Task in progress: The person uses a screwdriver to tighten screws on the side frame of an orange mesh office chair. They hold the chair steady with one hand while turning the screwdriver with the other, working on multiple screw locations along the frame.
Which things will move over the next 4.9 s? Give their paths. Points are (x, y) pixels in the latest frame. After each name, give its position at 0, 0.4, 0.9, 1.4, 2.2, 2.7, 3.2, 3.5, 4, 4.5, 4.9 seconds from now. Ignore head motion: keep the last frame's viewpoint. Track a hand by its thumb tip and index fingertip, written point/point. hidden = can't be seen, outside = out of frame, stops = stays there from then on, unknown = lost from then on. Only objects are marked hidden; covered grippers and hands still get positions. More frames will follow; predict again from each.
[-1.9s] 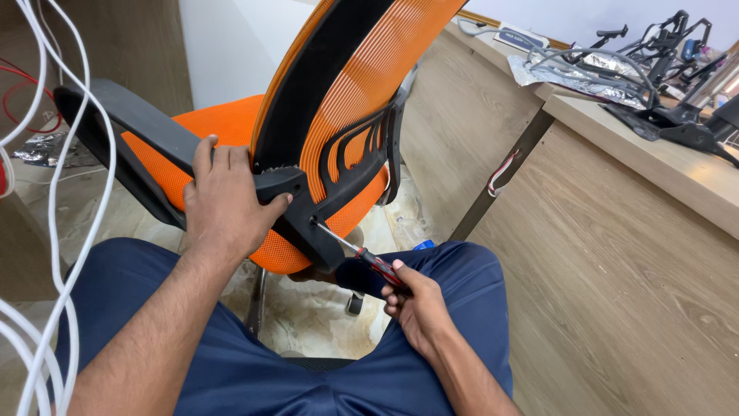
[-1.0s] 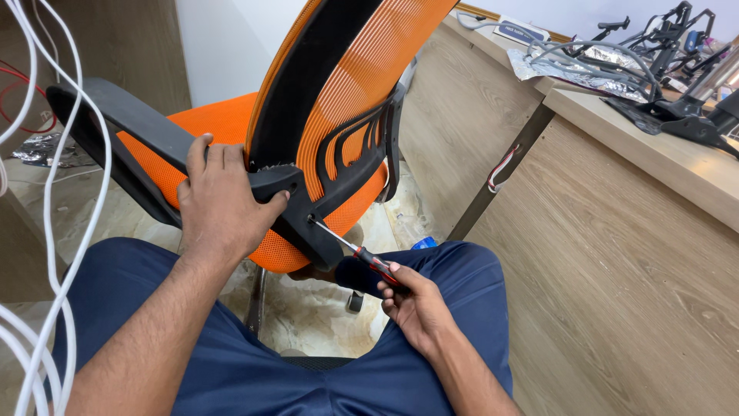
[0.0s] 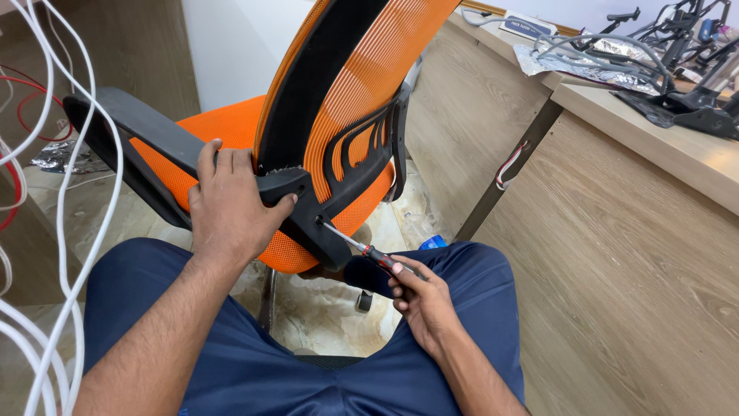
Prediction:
right hand: (401, 265)/(391, 262) (401, 265)/(387, 263) (400, 267)/(390, 267) (404, 271)/(394, 267) (393, 276)/(391, 265) (398, 271)/(389, 266) (398, 273)/(391, 267) (395, 264)/(385, 278) (395, 270)/(387, 264) (401, 264)/(391, 265) (399, 264)/(391, 274)

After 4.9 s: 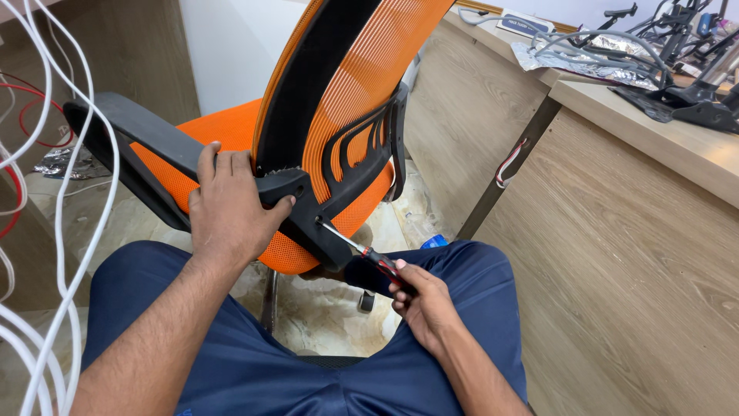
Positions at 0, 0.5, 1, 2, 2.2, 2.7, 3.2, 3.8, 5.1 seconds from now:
red and black screwdriver: (372, 255) (373, 251) (373, 252) (374, 256) (370, 260) (372, 256) (372, 257) (373, 254) (344, 282)
orange mesh office chair: (298, 141) (298, 140) (297, 142) (297, 144) (297, 144) (296, 142) (296, 143) (296, 144) (268, 157)
left hand: (288, 203)/(244, 159) (287, 203)/(243, 159) (289, 204)/(244, 160) (288, 206)/(243, 161) (288, 205)/(243, 162) (290, 204)/(244, 160) (289, 203)/(244, 159) (295, 223)/(222, 167) (301, 262)/(315, 249)
right hand: (400, 261)/(392, 271) (405, 263)/(396, 261) (404, 265)/(395, 260) (401, 272)/(395, 265) (402, 259)/(379, 285) (401, 259)/(382, 278) (398, 262)/(389, 278) (397, 270)/(393, 259) (380, 287)/(362, 287)

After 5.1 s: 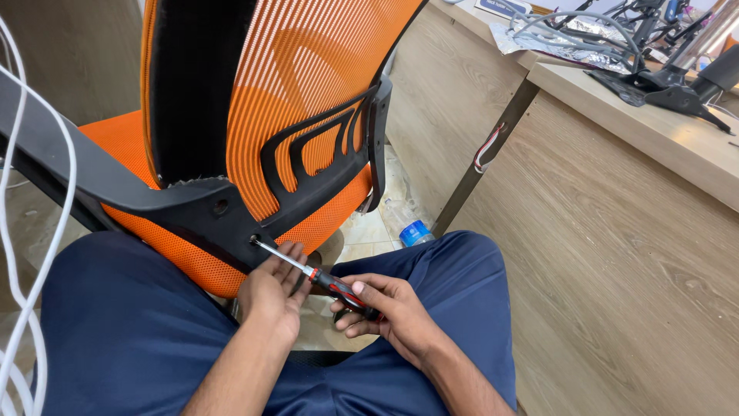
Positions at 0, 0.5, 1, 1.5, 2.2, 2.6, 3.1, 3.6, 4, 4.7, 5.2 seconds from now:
red and black screwdriver: (321, 277) (320, 282) (322, 273) (338, 259) (332, 252) (321, 257) (319, 257) (320, 263) (314, 275) stops
orange mesh office chair: (237, 144) (244, 140) (239, 134) (260, 135) (262, 139) (243, 138) (238, 129) (242, 133) (224, 137) (216, 150) (217, 146)
left hand: (275, 257)/(290, 243) (262, 237)/(278, 237) (250, 235)/(257, 254) (272, 241)/(232, 233) (287, 253)/(197, 223) (287, 237)/(229, 204) (255, 214)/(237, 208) (262, 193)/(244, 182) (238, 218)/(211, 212) (254, 232)/(166, 225) (253, 227)/(179, 217)
right hand: (359, 282)/(340, 282) (347, 295)/(335, 288) (348, 290)/(334, 280) (364, 265)/(347, 262) (348, 269)/(341, 255) (340, 272)/(328, 259) (337, 277)/(329, 260) (340, 291)/(329, 267) (336, 288)/(318, 279) (329, 288)/(309, 291) (331, 288)/(309, 288)

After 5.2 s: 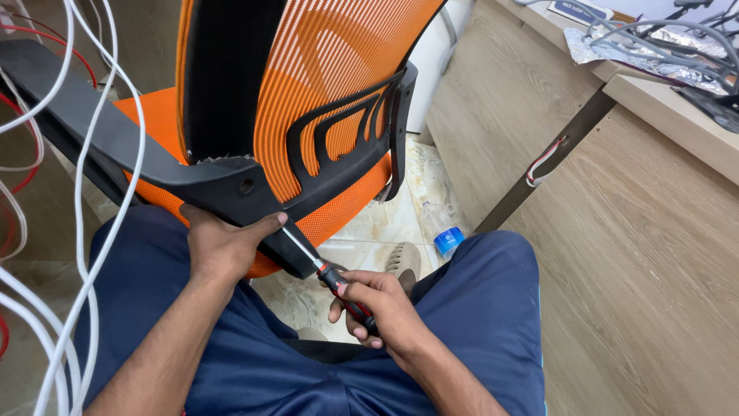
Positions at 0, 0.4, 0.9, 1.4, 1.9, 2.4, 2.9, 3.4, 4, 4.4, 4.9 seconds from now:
red and black screwdriver: (331, 277) (329, 282) (322, 287) (331, 286) (329, 278) (332, 275) (341, 266) (340, 264) (342, 263) (347, 259) (350, 256)
orange mesh office chair: (256, 134) (264, 133) (271, 139) (279, 137) (278, 135) (269, 131) (258, 127) stops
left hand: (280, 216)/(214, 198) (283, 218)/(218, 196) (279, 225)/(239, 204) (291, 223)/(235, 211) (292, 217)/(237, 207) (292, 214)/(229, 208) (286, 216)/(220, 203) stops
right hand: (347, 288)/(326, 285) (343, 293)/(325, 290) (333, 298)/(318, 297) (338, 307)/(328, 293) (333, 302)/(333, 277) (337, 296)/(335, 271) (365, 279)/(352, 283) (375, 272)/(349, 292) (379, 266)/(351, 301) (383, 267)/(369, 281) (381, 270)/(371, 263)

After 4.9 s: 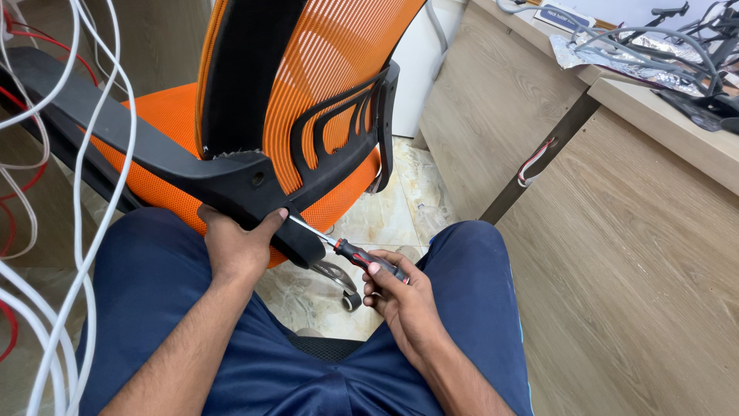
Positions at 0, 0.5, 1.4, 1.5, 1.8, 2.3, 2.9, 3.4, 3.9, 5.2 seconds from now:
right hand: (379, 263)/(369, 257) (379, 263)/(367, 261) (378, 262)/(363, 281) (375, 267)/(363, 267) (388, 258)/(361, 274) (382, 263)/(369, 279) (373, 267)/(351, 288) (376, 269)/(359, 285) (375, 262)/(362, 277) (384, 254)/(353, 278)

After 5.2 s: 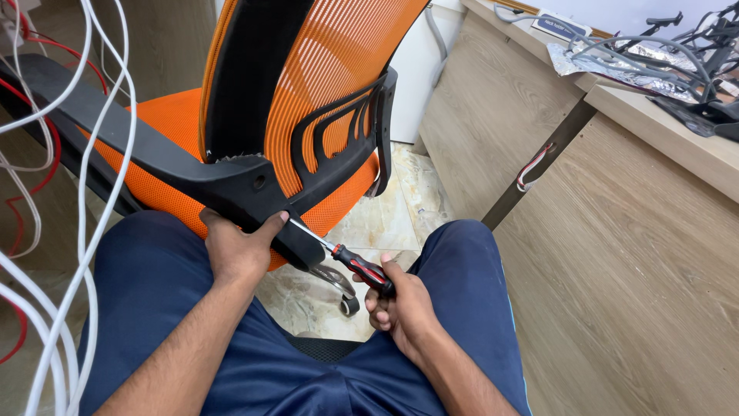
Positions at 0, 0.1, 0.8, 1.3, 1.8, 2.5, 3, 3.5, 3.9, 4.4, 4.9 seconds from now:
right hand: (385, 255)/(355, 279) (382, 255)/(363, 277) (381, 261)/(367, 255) (378, 266)/(370, 260) (371, 268)/(364, 262) (391, 258)/(367, 266) (385, 262)/(366, 258) (384, 266)/(368, 268) (380, 264)/(369, 258) stops

